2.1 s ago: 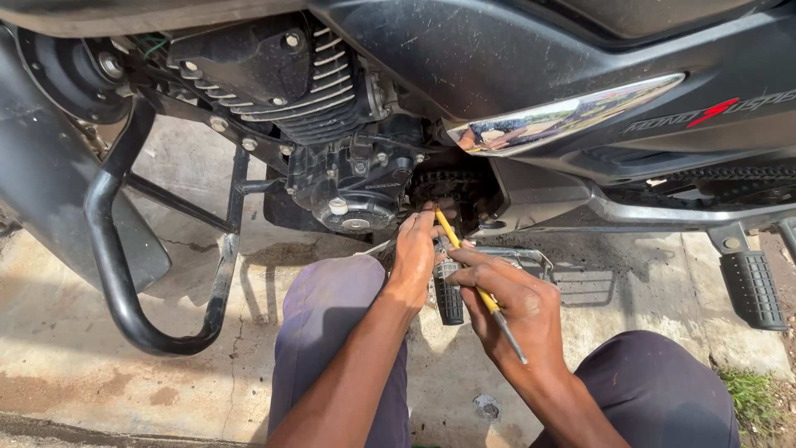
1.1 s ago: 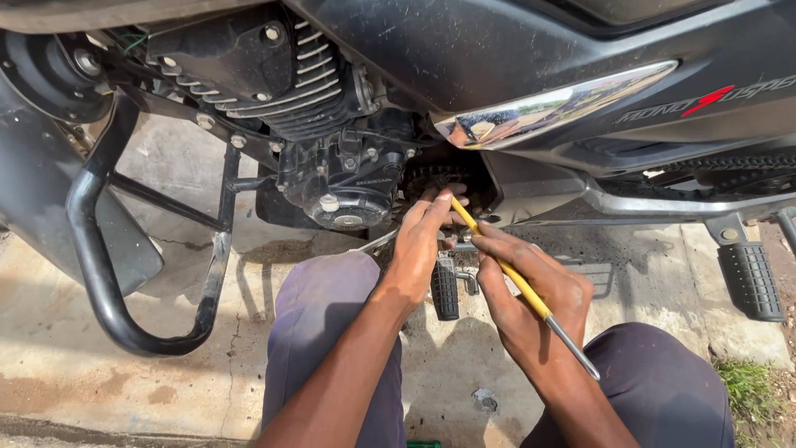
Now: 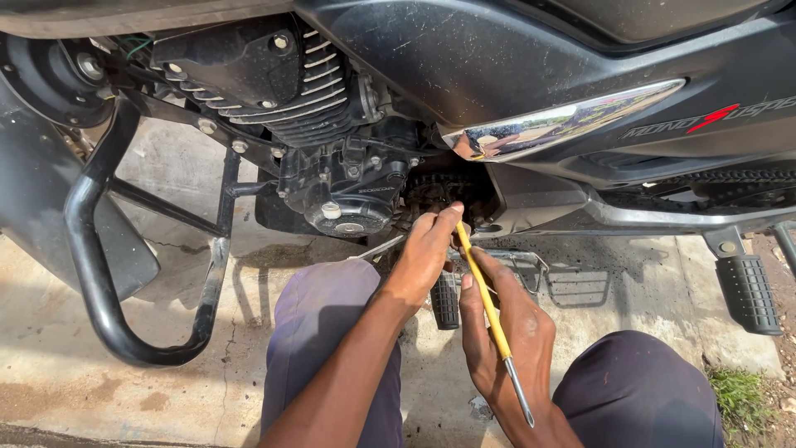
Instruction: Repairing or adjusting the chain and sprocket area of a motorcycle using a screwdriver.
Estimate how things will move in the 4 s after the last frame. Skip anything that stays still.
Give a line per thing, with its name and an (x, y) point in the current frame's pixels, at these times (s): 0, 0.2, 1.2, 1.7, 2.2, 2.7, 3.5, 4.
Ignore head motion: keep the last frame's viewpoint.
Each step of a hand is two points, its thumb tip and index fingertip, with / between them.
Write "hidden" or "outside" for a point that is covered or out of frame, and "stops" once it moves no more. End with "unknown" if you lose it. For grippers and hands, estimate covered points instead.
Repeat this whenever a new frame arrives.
yellow-handled long screwdriver: (494, 321) (445, 320) (470, 315) (460, 316) (461, 312) (440, 302) (404, 283) (470, 324)
left hand: (447, 206)/(456, 226) (439, 212)/(451, 227) (136, 228)/(58, 199) (139, 225)/(79, 199) (138, 225)/(82, 196) (140, 228)/(86, 201) (147, 228)/(108, 200) (149, 228)/(118, 198)
right hand: (463, 278)/(473, 251) (438, 305)/(451, 253) (470, 287)/(480, 257) (460, 286)/(475, 250) (461, 275)/(473, 249) (443, 268)/(468, 243) (427, 261)/(420, 250) (470, 288)/(470, 267)

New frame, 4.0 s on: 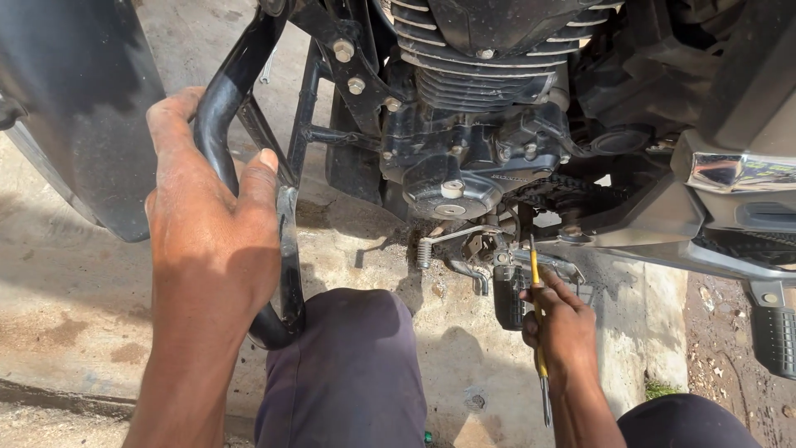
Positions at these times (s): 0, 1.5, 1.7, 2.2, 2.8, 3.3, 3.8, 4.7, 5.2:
yellow-handled long screwdriver: (539, 324) (523, 271) (523, 276) (524, 266) (520, 261) (525, 269) (539, 253) (533, 267) (521, 263)
left hand: (262, 160)/(214, 104) (591, 260)/(582, 225) (571, 237)/(552, 222) (598, 260)/(553, 248) (599, 263)/(517, 253) (599, 267)/(508, 249) (604, 262)/(512, 247) (596, 155)/(585, 144) (568, 106)/(579, 88)
right hand: (548, 288)/(542, 264) (531, 258)/(544, 241) (538, 252)/(543, 243) (547, 247)/(544, 232) (538, 244)/(533, 227) (544, 245)/(540, 228) (559, 238)/(548, 220) (543, 245)/(539, 227) (534, 239)/(538, 226)

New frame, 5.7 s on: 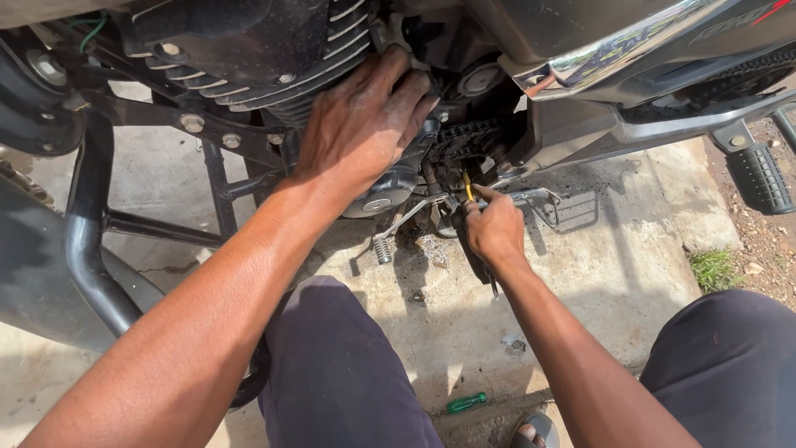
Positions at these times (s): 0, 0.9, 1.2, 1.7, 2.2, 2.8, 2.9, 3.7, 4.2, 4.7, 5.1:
yellow-handled long screwdriver: (479, 230) (462, 240) (448, 228) (443, 215) (448, 234) (475, 220) (476, 226) (470, 243) (471, 221) (467, 223) (474, 235)
right hand: (471, 213)/(480, 195) (463, 211)/(464, 196) (457, 201)/(460, 187) (461, 198)/(453, 186) (455, 212)/(465, 198) (484, 202)/(484, 182) (482, 197)/(479, 179) (467, 211)/(472, 194) (469, 201)/(479, 183) (462, 199)/(466, 184) (472, 202)/(474, 187)

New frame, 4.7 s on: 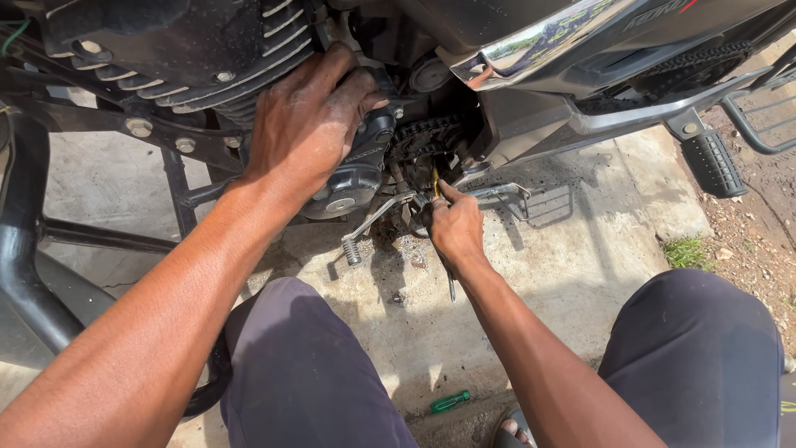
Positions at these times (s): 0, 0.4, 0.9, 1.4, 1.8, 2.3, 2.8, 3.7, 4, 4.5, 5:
yellow-handled long screwdriver: (442, 229) (449, 240) (445, 228) (431, 239) (428, 239) (434, 246) (434, 249) (420, 238) (420, 236) (426, 238) (435, 239)
left hand: (375, 106)/(366, 93) (373, 109)/(368, 97) (381, 105)/(372, 94) (387, 106)/(374, 100) (377, 120)/(363, 106) (373, 114)/(360, 103) (375, 110)/(361, 97) (379, 92)/(370, 80) (378, 95)/(371, 83) (376, 96)/(372, 80) (380, 105)/(379, 85)
right hand: (435, 205)/(439, 189) (445, 208)/(447, 192) (445, 206)/(446, 191) (425, 211)/(430, 194) (428, 205)/(431, 192) (428, 218)/(431, 204) (426, 216)/(426, 193) (417, 214)/(413, 192) (424, 202)/(417, 182) (414, 212)/(413, 191) (434, 186)/(433, 167)

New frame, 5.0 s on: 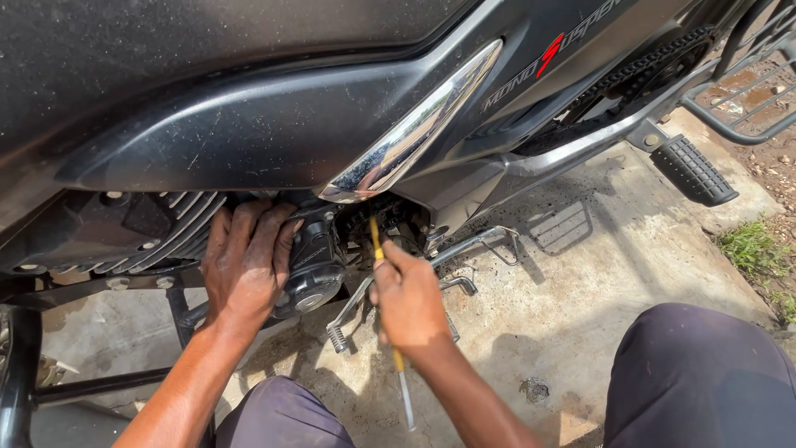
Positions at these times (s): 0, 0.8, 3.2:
yellow-handled long screwdriver: (392, 320) (397, 339) (405, 329)
right hand: (371, 274)/(375, 250) (376, 296)/(374, 269) (369, 294)/(369, 262)

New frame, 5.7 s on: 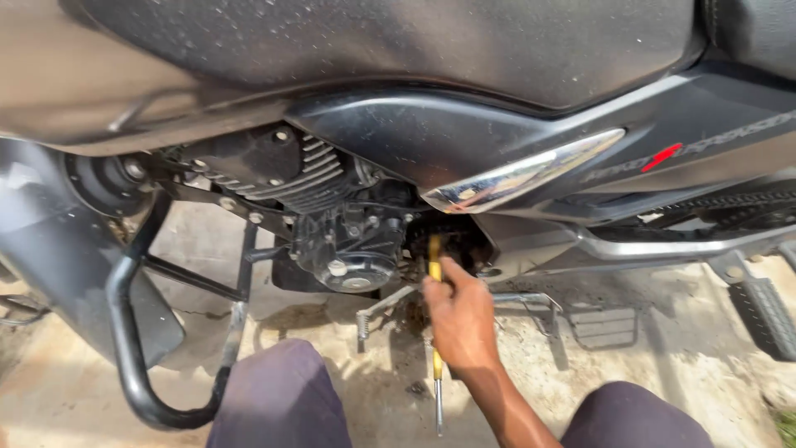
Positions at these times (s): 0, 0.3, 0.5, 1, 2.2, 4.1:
yellow-handled long screwdriver: (437, 333) (403, 332) (387, 338) (411, 342) (408, 362) (418, 358)
right hand: (414, 283)/(426, 257) (394, 287)/(398, 260) (376, 297)/(390, 265) (397, 302)/(400, 274) (404, 312)/(417, 280) unknown

